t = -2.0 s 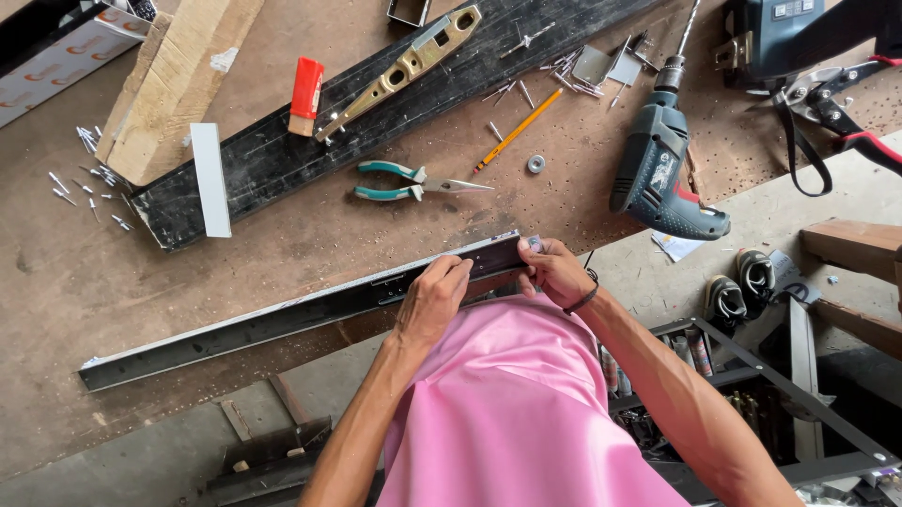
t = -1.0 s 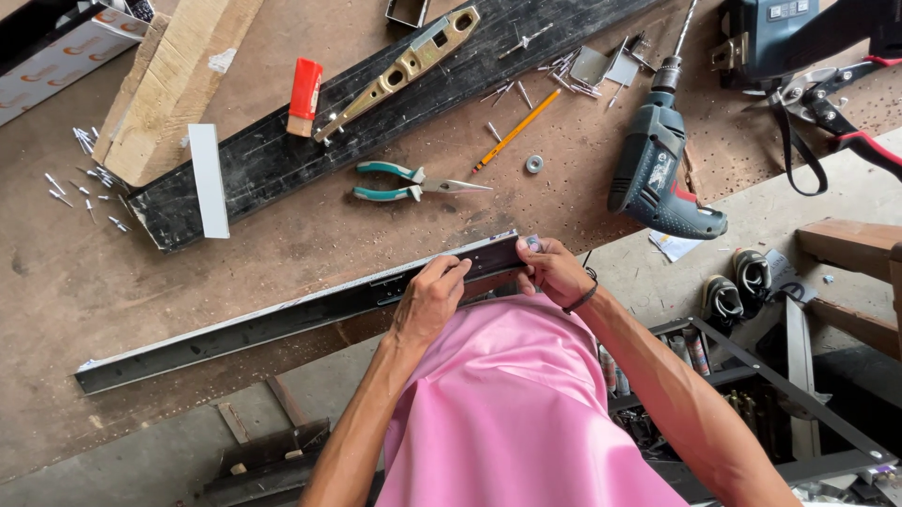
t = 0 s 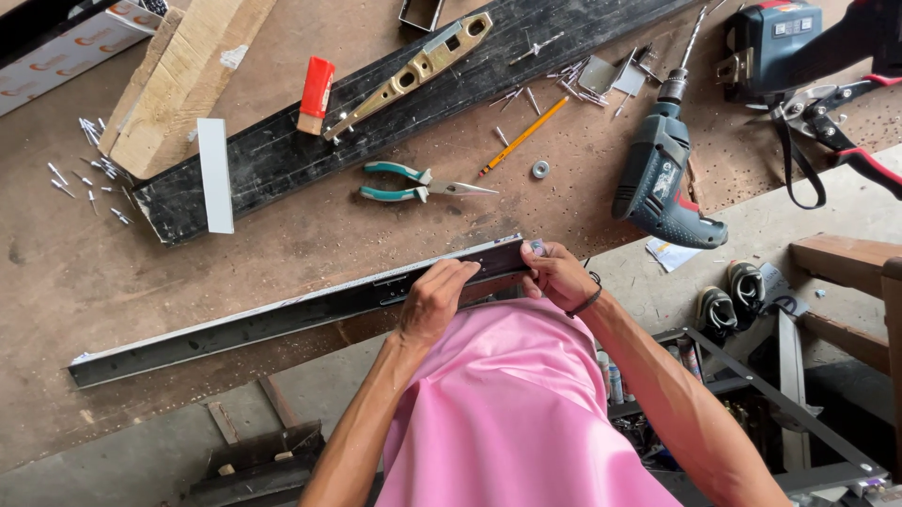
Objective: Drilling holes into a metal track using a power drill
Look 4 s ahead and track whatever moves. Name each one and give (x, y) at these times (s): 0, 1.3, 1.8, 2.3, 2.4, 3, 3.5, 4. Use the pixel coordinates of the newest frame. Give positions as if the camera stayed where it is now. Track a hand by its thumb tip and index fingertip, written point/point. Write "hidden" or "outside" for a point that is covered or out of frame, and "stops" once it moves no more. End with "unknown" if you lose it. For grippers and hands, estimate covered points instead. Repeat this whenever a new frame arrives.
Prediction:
long black metal track with white edge: (306, 313) (306, 313) (289, 317) (282, 321) (283, 320) (292, 318) (299, 318) (303, 318)
left hand: (469, 275)/(481, 266) (468, 273)/(469, 268) (451, 279)/(453, 272) (450, 280)/(454, 273) (451, 280)/(454, 273) (464, 277)/(464, 276) (468, 278)/(470, 280) (470, 280)/(469, 263)

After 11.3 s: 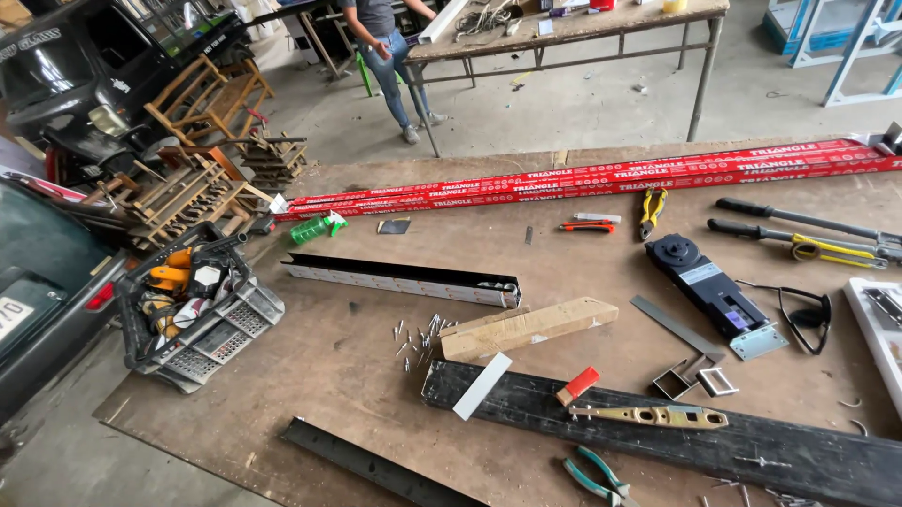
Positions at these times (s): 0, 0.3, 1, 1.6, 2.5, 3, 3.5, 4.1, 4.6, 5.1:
long black metal track with white edge: hidden (445, 505) outside outside (448, 503) (432, 493) (424, 500) (425, 505) stops

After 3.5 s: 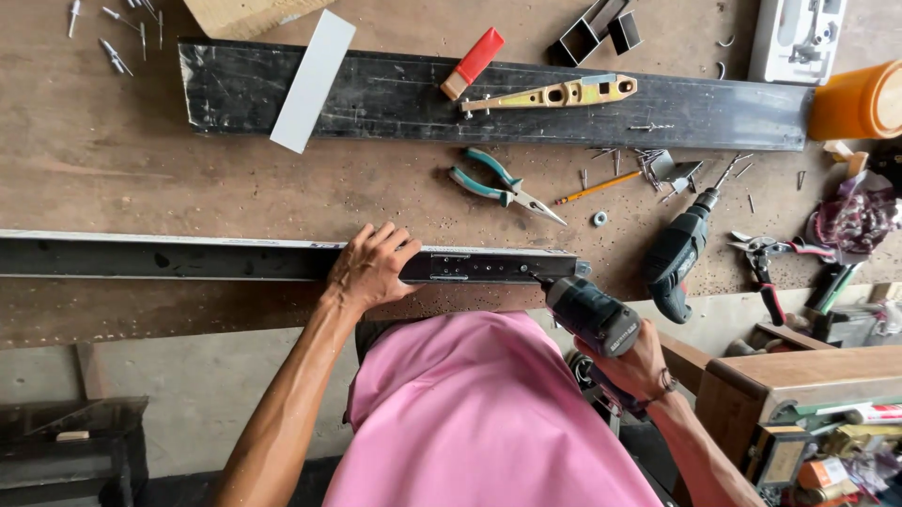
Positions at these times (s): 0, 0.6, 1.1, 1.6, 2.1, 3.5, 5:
black cordless impact driver with wrist strap: (603, 331) (588, 321) (596, 310) (596, 308) (579, 313) (580, 307) (588, 312)
left hand: (435, 285)/(419, 251) (431, 283)/(414, 253) (430, 282)/(411, 253) (429, 280)/(409, 253) (424, 289)/(415, 253) (414, 278)/(414, 246) (428, 263)/(433, 253)
right hand: (594, 338)/(606, 324) (565, 332)/(591, 327) (568, 330)/(592, 302) (582, 338)/(559, 271) (573, 346)/(562, 270) (574, 324)/(562, 270) (580, 340)/(565, 270)

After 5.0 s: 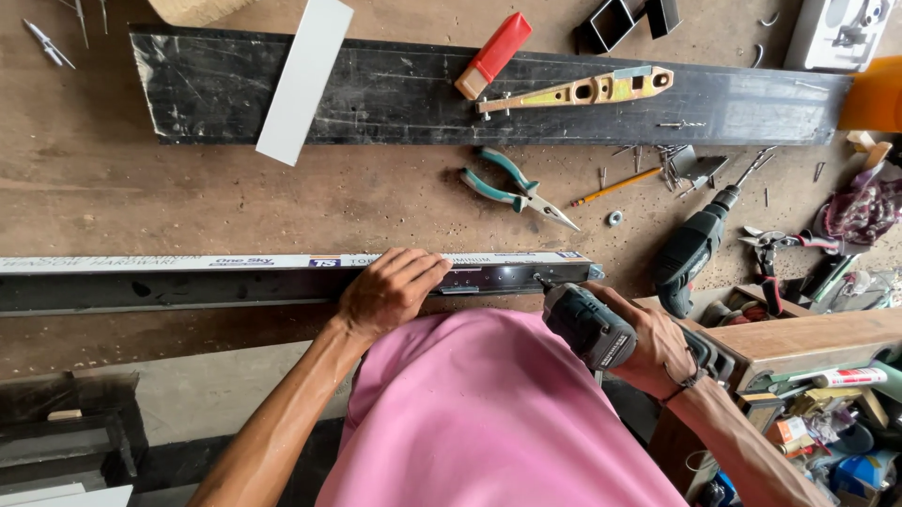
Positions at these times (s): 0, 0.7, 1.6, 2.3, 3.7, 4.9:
long black metal track with white edge: (282, 280) (284, 282) (288, 281) (285, 283) (379, 283) (450, 287)
black cordless impact driver with wrist strap: (609, 334) (620, 326) (610, 334) (628, 320) (815, 195) (784, 182)
left hand: (440, 279)/(446, 267) (446, 272)/(443, 264) (446, 272)/(443, 263) (448, 274)/(447, 263) (453, 291)/(466, 254) (450, 293)/(458, 247)
right hand: (598, 359)/(584, 285) (602, 347)/(590, 284) (593, 354)/(582, 281) (639, 356)/(617, 286) (883, 178)/(896, 184) (610, 271)/(601, 267)

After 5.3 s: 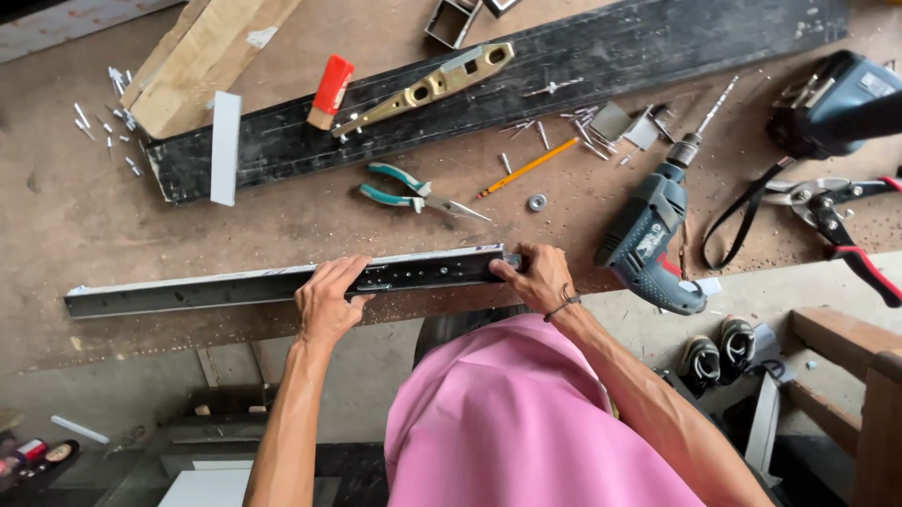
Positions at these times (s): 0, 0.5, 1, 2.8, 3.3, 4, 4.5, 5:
long black metal track with white edge: (292, 284) (276, 287) (261, 288) (287, 289) (245, 294) (246, 294) (247, 293) (256, 293)
black cordless impact driver with wrist strap: (854, 113) (854, 113) (854, 113) outside (760, 200) (563, 318) (567, 312) (579, 293)
left hand: (371, 294)/(369, 260) (372, 293)/(360, 258) (367, 298)/(356, 263) (372, 294)/(360, 260) (370, 300)/(354, 265) (361, 302)/(360, 293) stops
right hand: (497, 262)/(512, 263) (497, 263)/(515, 263) (511, 252)/(528, 268) (890, 75)/outside unknown

